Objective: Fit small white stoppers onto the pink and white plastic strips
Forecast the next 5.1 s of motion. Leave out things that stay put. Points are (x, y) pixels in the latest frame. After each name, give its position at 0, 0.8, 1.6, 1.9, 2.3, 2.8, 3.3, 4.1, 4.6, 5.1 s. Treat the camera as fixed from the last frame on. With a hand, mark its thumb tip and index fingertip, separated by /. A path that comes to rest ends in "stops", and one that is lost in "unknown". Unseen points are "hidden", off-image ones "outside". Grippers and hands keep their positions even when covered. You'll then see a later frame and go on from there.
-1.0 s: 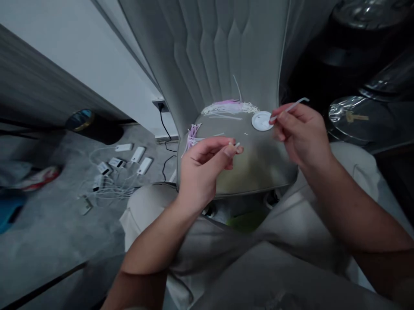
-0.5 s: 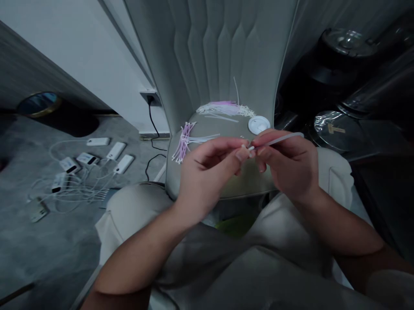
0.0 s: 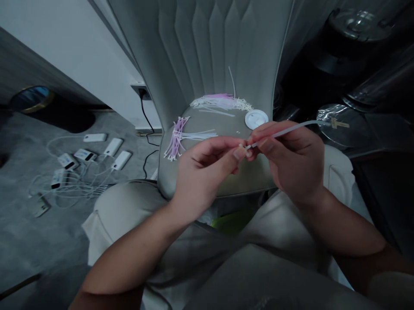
white plastic strip: (286, 131) (278, 130) (279, 128) (277, 127) stops
right hand: (257, 139)/(257, 141) (249, 137)/(250, 139) (249, 134)/(249, 143) stops

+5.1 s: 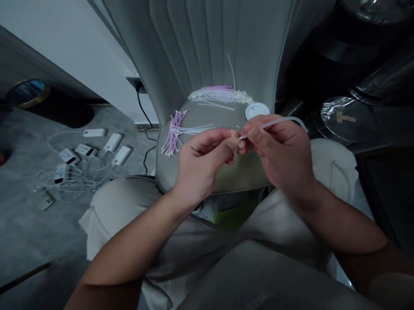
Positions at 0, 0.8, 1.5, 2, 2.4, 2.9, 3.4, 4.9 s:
right hand: (247, 127)/(244, 136) (246, 126)/(244, 136) (248, 128)/(244, 141) (248, 135)/(243, 144) (245, 132)/(244, 143) (244, 131)/(244, 142) (243, 132)/(243, 145) (249, 129)/(249, 140)

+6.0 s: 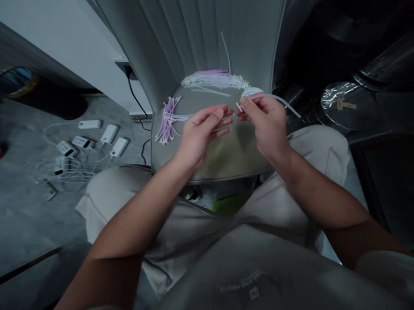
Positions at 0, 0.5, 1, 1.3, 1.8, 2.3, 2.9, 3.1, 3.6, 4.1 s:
white plastic strip: (272, 96) (242, 124) (224, 142) (226, 114) (232, 124) (223, 116) (234, 125) (239, 130) (252, 102) (256, 105)
small white stopper: (239, 107) (240, 114) (241, 119) (243, 110) (231, 103) (219, 95) (218, 107) (241, 115) (276, 96) (277, 88)
left hand: (224, 109)/(227, 109) (235, 128)/(238, 125) (229, 130)/(233, 125) (230, 128)/(227, 117) (231, 127)/(232, 126) (228, 115)/(225, 118) (235, 124)/(231, 121) (239, 124)/(237, 126) (229, 114)/(227, 132) (234, 124)/(237, 124)
right hand: (240, 93)/(240, 106) (216, 142)/(220, 146) (229, 121)/(235, 129) (236, 108)/(237, 123) (237, 115)/(236, 128) (229, 125)/(230, 128) (229, 136)/(235, 136) (234, 132)/(240, 130) (245, 106)/(247, 106) (245, 112)/(246, 109)

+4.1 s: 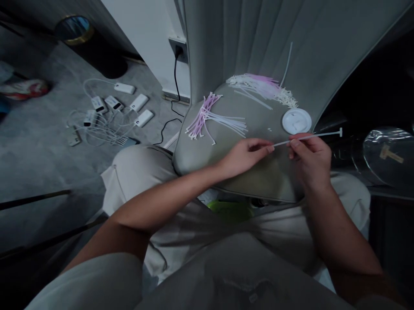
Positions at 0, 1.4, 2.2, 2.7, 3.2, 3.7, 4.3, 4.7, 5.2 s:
white plastic strip: (307, 138) (258, 157) (261, 163) (264, 168) (267, 169) (271, 168) (276, 163) (323, 142) (331, 137)
small white stopper: (341, 132) hidden (275, 144) hidden hidden hidden (281, 144) (350, 125) (348, 113)
left hand: (273, 148)/(275, 147) (268, 138)/(262, 140) (267, 161)/(280, 164) (270, 152)/(277, 147) (270, 152)/(275, 150) (269, 153)/(273, 149) (266, 146)/(268, 146) (271, 153)/(261, 156) (269, 152)/(264, 158)
right hand: (290, 140)/(292, 137) (249, 169)/(254, 175) (275, 144)/(270, 145) (272, 149)/(269, 150) (270, 149)/(269, 151) (271, 149)/(271, 151) (284, 143)/(280, 145) (350, 127)/(349, 127) (349, 114)/(348, 115)

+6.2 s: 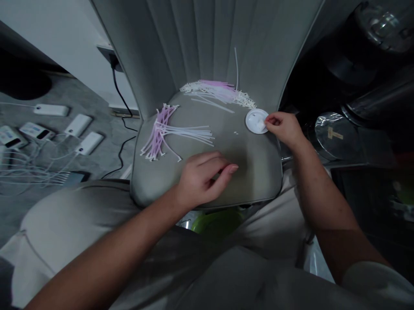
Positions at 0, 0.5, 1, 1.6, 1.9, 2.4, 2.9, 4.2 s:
small white stopper: (263, 122) hidden hidden hidden hidden hidden hidden (230, 149)
left hand: (234, 168)/(231, 177) (235, 169)/(231, 177) (236, 170)/(232, 177) (237, 170)/(232, 177) (237, 169)/(233, 177) (234, 166)/(228, 174) (232, 165)/(227, 173) (233, 145)/(229, 152)
right hand: (266, 125)/(263, 124) (265, 125)/(262, 125) (265, 126)/(261, 125) (264, 126)/(261, 125) (264, 126)/(261, 124) (265, 125)/(262, 124) (267, 122)/(265, 122) (229, 155)/(228, 152)

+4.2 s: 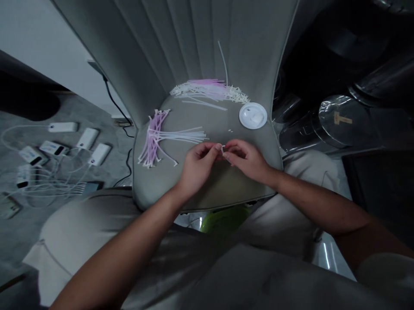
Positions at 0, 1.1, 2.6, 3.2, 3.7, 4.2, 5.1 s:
white plastic strip: hidden (218, 125) (237, 132) (238, 132) (233, 128) (232, 143) (239, 172)
small white stopper: (223, 149) (215, 101) hidden hidden hidden (217, 130) (241, 158)
left hand: (224, 144)/(223, 152) (222, 98)/(210, 103) (254, 118)/(253, 120) (253, 116)/(252, 118) (245, 100)/(241, 102) (215, 131)/(211, 129) (221, 153)/(228, 148)
right hand: (222, 155)/(222, 152) (220, 142)/(222, 149) (220, 156)/(217, 153) (220, 155)/(217, 152) (220, 151)/(219, 154) (239, 154)/(247, 166) (236, 165)/(235, 164)

